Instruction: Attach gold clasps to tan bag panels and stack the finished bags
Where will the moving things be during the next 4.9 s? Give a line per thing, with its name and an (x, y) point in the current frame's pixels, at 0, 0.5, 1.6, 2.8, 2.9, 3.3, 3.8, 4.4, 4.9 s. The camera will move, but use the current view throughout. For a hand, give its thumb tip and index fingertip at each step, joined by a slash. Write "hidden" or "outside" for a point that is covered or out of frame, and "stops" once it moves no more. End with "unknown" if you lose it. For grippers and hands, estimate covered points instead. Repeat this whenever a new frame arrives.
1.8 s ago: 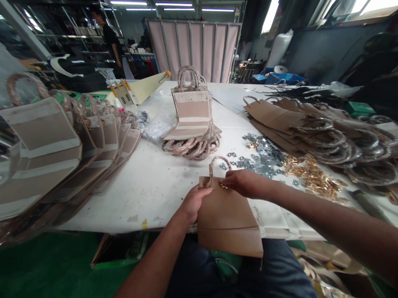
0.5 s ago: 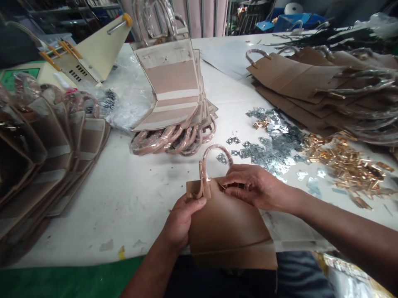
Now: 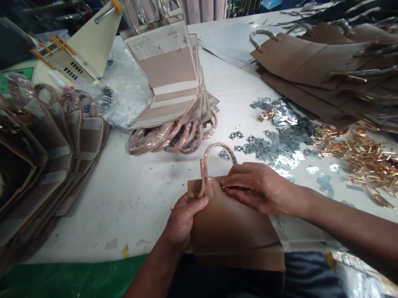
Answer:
tan bag panel with handle: (234, 225) (232, 231) (233, 246) (237, 249) (237, 249) (235, 246) (233, 246) (232, 251) (231, 244)
gold turn-lock clasp: (225, 189) (222, 191) (221, 194) (223, 197) (225, 198) (223, 196) (223, 195) (226, 199) (226, 192)
left hand: (209, 199)/(210, 191) (208, 200)/(211, 192) (210, 213)/(213, 202) (211, 214)/(213, 204) (212, 215)/(213, 204) (210, 214)/(211, 204) (209, 214)/(211, 204) (209, 216)/(213, 204) (207, 213)/(212, 202)
right hand: (230, 191)/(221, 190) (226, 194)/(228, 200) (227, 198)/(231, 203) (229, 202)/(233, 203) (230, 202)/(233, 203) (227, 199)/(232, 202) (226, 198)/(230, 201) (231, 199)/(227, 202) (226, 196)/(225, 195)

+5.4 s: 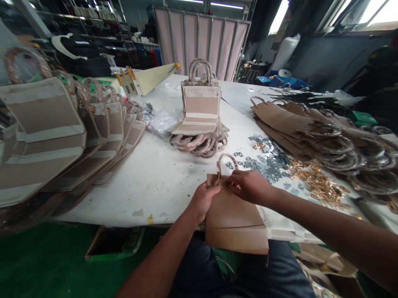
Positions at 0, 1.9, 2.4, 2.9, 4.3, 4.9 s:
tan bag panel with handle: (236, 215) (218, 272) (244, 294) outside outside outside
gold turn-lock clasp: (229, 183) (216, 261) outside outside outside outside
left hand: (223, 187)/(224, 186) (187, 247)/(198, 254) outside outside outside outside
right hand: (232, 184)/(232, 187) (221, 267)/(231, 263) outside unknown

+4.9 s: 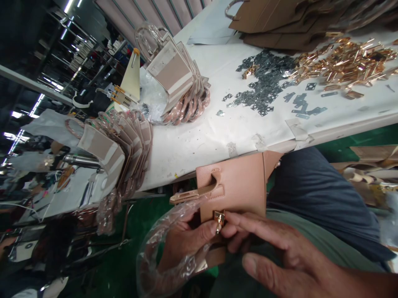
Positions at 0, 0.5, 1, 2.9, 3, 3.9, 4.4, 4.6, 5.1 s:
tan bag panel with handle: (231, 195) (233, 192) (232, 191) (232, 182) (232, 179) (221, 172) (219, 190) (227, 190) (233, 192)
gold turn-lock clasp: (219, 220) (217, 219) (220, 216) (229, 208) (226, 203) (224, 185) (228, 208) (232, 211) (233, 200)
left hand: (220, 223)/(220, 216) (218, 222)/(220, 219) (225, 218)/(223, 212) (230, 216)/(224, 215) unknown
right hand: (248, 266)/(225, 220) (250, 290)/(227, 216) (248, 279)/(228, 212) (225, 201)/(235, 203) (223, 198)/(233, 198) (231, 176)/(242, 178) (240, 200)/(240, 194) (246, 207)/(241, 195) (256, 214)/(247, 200)

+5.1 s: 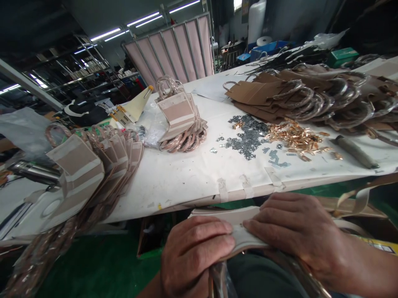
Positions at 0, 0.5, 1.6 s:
tan bag panel with handle: (239, 228) (236, 217) (235, 202)
gold turn-lock clasp: (238, 236) (238, 226) (239, 185)
left hand: (233, 261)/(237, 246) (229, 230)/(227, 206) (224, 192)/(224, 199)
right hand: (261, 249)/(249, 237) (243, 224)/(244, 224) (243, 189)/(235, 171)

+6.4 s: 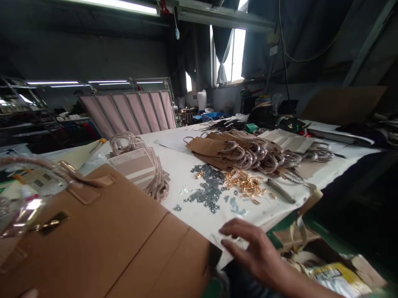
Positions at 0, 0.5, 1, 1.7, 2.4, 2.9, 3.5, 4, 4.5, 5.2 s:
tan bag panel with handle: hidden (206, 285) (205, 276) (195, 283) (197, 286) (197, 287) (199, 287) (204, 260) (205, 265) (207, 273)
gold turn-lock clasp: hidden (192, 240) (193, 240) (191, 249) hidden hidden hidden (188, 249) hidden hidden
small gold strap fitting: hidden hidden hidden (197, 256) (178, 269) (174, 271) (175, 270) hidden hidden (176, 267)
right hand: (227, 244)/(220, 235) (256, 203)/(260, 204) unknown

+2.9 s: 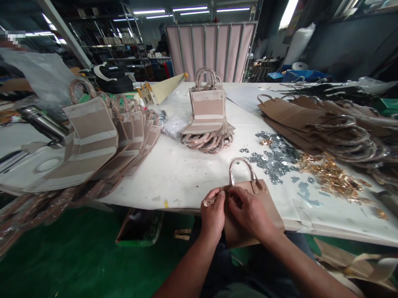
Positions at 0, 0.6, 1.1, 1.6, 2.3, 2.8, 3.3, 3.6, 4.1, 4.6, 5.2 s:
tan bag panel with handle: (249, 215) (249, 216) (256, 204) (257, 207) (258, 213) (254, 216) (254, 215) (252, 216) (256, 223) (259, 227) (262, 226)
gold turn-lock clasp: hidden hidden (244, 188) hidden hidden (247, 189) (249, 194) (250, 197) (252, 202) hidden hidden
small gold strap fitting: (229, 195) (230, 195) hidden hidden (230, 193) (236, 194) (235, 198) (234, 201) (234, 206) hidden hidden
small gold strap fitting: hidden hidden hidden hidden (280, 192) (262, 195) (269, 185) (269, 188) (271, 195) (274, 197) hidden

